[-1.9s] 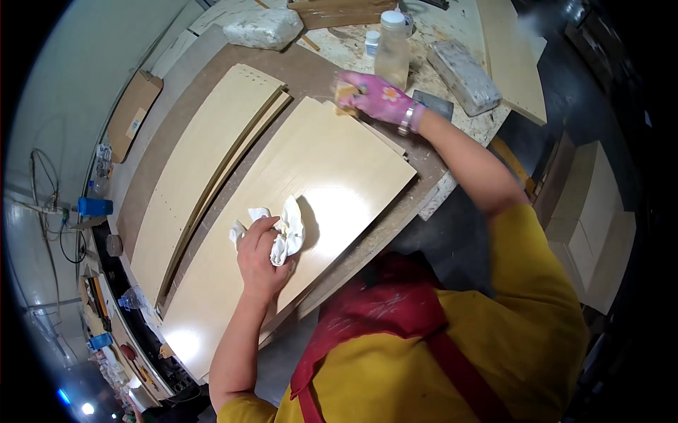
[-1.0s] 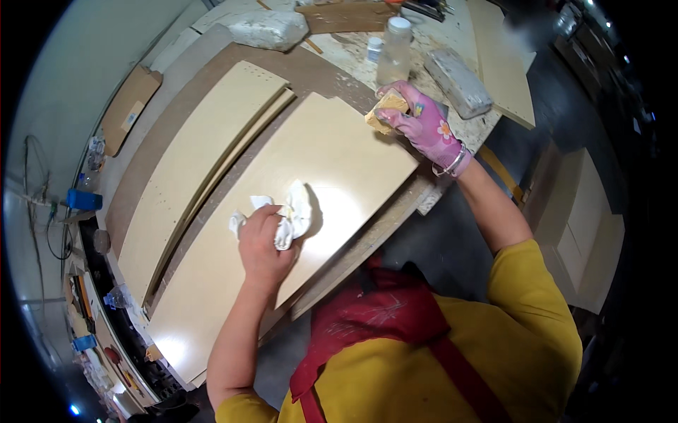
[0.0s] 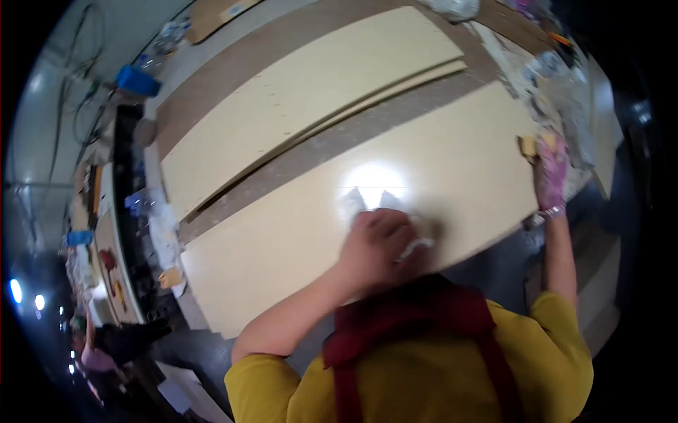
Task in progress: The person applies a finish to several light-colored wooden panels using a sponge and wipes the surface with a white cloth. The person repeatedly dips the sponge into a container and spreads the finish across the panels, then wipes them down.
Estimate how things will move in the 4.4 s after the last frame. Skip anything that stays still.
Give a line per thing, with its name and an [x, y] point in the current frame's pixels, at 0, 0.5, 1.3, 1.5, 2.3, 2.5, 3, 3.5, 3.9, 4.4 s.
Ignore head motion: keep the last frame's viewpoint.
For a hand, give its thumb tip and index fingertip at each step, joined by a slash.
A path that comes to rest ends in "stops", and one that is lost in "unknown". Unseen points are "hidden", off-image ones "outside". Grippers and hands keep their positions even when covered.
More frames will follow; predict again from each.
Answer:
yellow sponge: [533, 145] [546, 104] [566, 199] [570, 188] [514, 219] [506, 226] [384, 289] [410, 269] [432, 273] [413, 267]
white cloth: [390, 220] [384, 224] [373, 221] [372, 219] [375, 222] [378, 229] [383, 225] [234, 244] [234, 247] [229, 241]
light wooden panel: [371, 206] [412, 188] [437, 186] [438, 184] [434, 183] [431, 186] [405, 200] [375, 202] [369, 211] [382, 199]
left hand: [412, 252]/[410, 236] [398, 241]/[394, 227] [383, 230]/[377, 217] [381, 229]/[373, 215] [379, 224]/[374, 211] [381, 223]/[377, 212] [387, 208]/[385, 198] [236, 248]/[231, 238] [236, 247]/[233, 238] [228, 247]/[225, 234]
right hand: [543, 137]/[542, 127] [546, 96]/[547, 91] [565, 204]/[562, 188] [569, 188]/[571, 177] [507, 232]/[512, 224] [499, 238]/[501, 227] [377, 292]/[382, 275] [398, 280]/[400, 274] [446, 271]/[435, 260] [410, 273]/[414, 256]

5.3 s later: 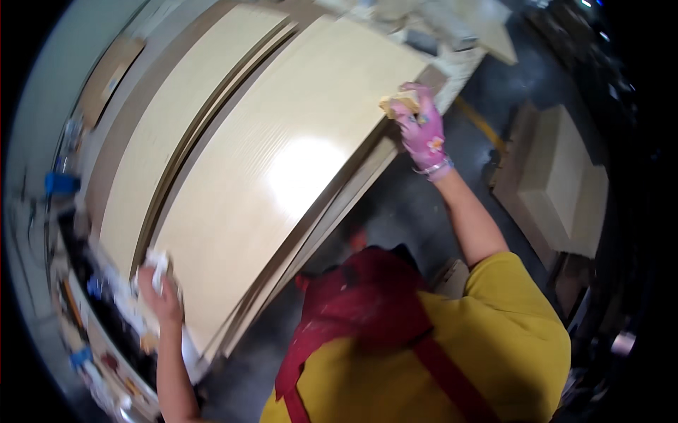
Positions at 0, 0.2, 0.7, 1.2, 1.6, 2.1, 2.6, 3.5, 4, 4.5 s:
yellow sponge: [398, 104] [328, 199] [281, 260] [203, 359] [205, 357] [153, 284] [124, 334] [139, 338] [136, 324] [139, 328]
white cloth: [161, 271] [161, 271] [151, 304] [146, 310] [148, 310] [162, 303] [144, 337] stops
light wooden panel: [281, 164] [256, 200] [228, 235] [215, 253] [215, 253] [214, 241] stops
left hand: [163, 278]/[154, 269] [163, 270]/[157, 263] [162, 287]/[155, 277] [160, 288]/[153, 277] [161, 287]/[153, 274] [193, 285]/[151, 253] [144, 348]/[142, 348] [135, 351]/[140, 354] stops
right hand: [393, 102]/[403, 88] [320, 206]/[327, 186] [274, 260]/[285, 240] [213, 364]/[196, 358] [201, 361]/[198, 342] [146, 278]/[137, 266] [121, 339]/[120, 326] [138, 339]/[133, 327] [134, 327]/[132, 318] [136, 330]/[137, 321]

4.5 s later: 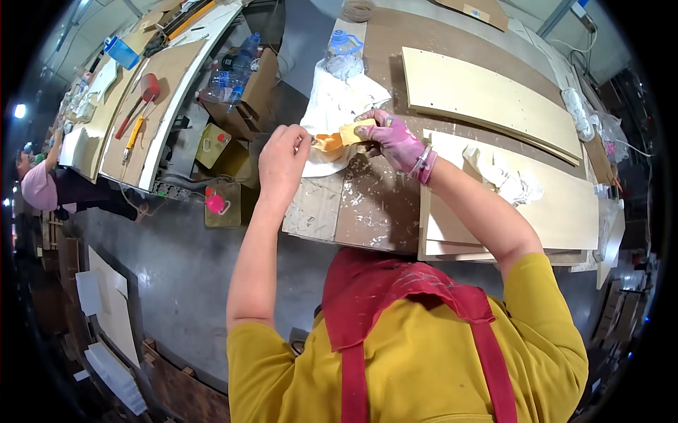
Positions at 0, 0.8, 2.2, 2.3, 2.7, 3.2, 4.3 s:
yellow sponge: [356, 131] [354, 133] [358, 118] [354, 119] [449, 99] [495, 159] [406, 159]
white cloth: [504, 178] [504, 178] [504, 178] [504, 178] [504, 178] [484, 192] [500, 204]
left hand: [306, 138]/[302, 139] [305, 139]/[299, 140] [305, 137]/[301, 133] [300, 131]/[296, 126] [372, 173]/[366, 177] [518, 205]/[519, 172] [500, 219]/[505, 195]
right hand: [356, 128]/[358, 125] [360, 126]/[353, 126] [364, 112]/[361, 114] [360, 113]/[358, 115] [460, 97]/[451, 89] [505, 170]/[480, 138] [417, 163]/[401, 156]

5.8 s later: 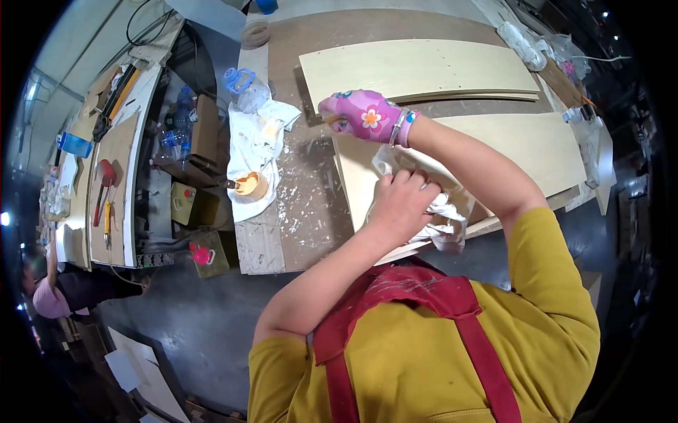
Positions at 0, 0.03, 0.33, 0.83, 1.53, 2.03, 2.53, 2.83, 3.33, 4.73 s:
yellow sponge: [332, 119] [331, 119] [323, 117] [334, 117] [397, 103] [492, 98] [542, 103] [558, 108] [564, 117] [581, 184]
white cloth: [432, 199] [431, 198] [429, 195] [428, 210] [444, 201] [484, 184] [488, 168] [481, 167] [521, 162] [483, 138]
light wooden panel: [471, 169] [470, 168] [469, 169] [468, 170] [480, 168] [500, 162] [509, 158] [506, 157] [521, 155] [512, 157]
left hand: [424, 212]/[435, 188] [424, 211]/[436, 188] [427, 210]/[434, 188] [424, 212]/[430, 188] [409, 213]/[421, 189] [435, 186]/[439, 166] [452, 162]/[448, 148] [447, 159]/[442, 145] [489, 152]/[491, 135] [448, 129]/[455, 109]
right hand: [339, 127]/[322, 112] [340, 124]/[323, 110] [333, 123]/[318, 111] [334, 125]/[333, 110] [398, 115]/[399, 100] [494, 108]/[493, 100] [543, 105]/[542, 108] [559, 111]/[558, 109] [565, 116]/[562, 107] [580, 184]/[584, 180]

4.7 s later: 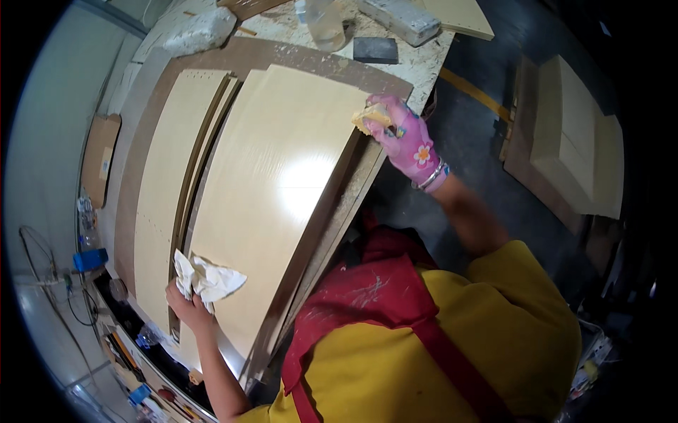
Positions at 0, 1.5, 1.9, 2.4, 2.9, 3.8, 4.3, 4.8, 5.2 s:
yellow sponge: [370, 117] [262, 344] [241, 387] [198, 330] [214, 277] [220, 282] [217, 288] stops
white cloth: [204, 279] [186, 331] [185, 333] [185, 348] [194, 362] [177, 358] [187, 328] [198, 335] [187, 329]
light wooden panel: [270, 196] [242, 289] [235, 292] [228, 307] stops
left hand: [193, 295]/[179, 279] [194, 347]/[173, 334] [193, 345]/[172, 335] [187, 354]/[178, 340] [201, 371]/[186, 361] [183, 361]/[175, 351] [185, 331]/[175, 324] [206, 338]/[189, 329] [190, 332]/[178, 321]
right hand: [365, 123]/[370, 103] [258, 343]/[256, 337] [244, 388]/[232, 382] [194, 335]/[196, 323] [206, 283]/[208, 262] [211, 285]/[215, 269] [208, 293]/[214, 274] [210, 290]/[213, 273] [209, 294]/[214, 279]

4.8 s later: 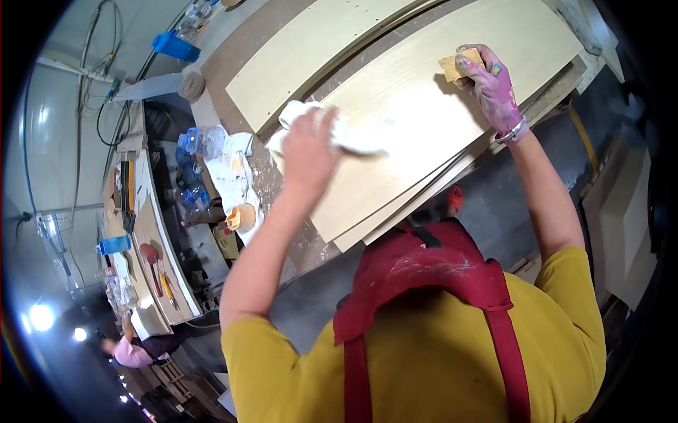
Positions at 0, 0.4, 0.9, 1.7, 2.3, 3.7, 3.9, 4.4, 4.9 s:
yellow sponge: [459, 67] [459, 66] [450, 68] [541, 35] [545, 39] [578, 41] [585, 44] [562, 25] [574, 27]
white cloth: [334, 130] [319, 119] [377, 71] outside outside outside [354, 24] [482, 113] [499, 74]
light wooden panel: [408, 114] [408, 114] [408, 114] [408, 114] [408, 114] [408, 114] [408, 114] [445, 85] [444, 83]
left hand: [338, 145]/[332, 112] [320, 123]/[313, 101] [379, 77]/[388, 53] outside outside outside [360, 17]/[339, 23] [497, 135]/[488, 94] [496, 82]/[485, 54]
right hand: [461, 56]/[457, 53] [462, 56]/[460, 56] [452, 60]/[445, 61] [541, 31]/[533, 26] [548, 35]/[536, 35] [580, 37]/[571, 29] [592, 42]/[584, 33] [573, 26]/[562, 18] [583, 29]/[575, 23]

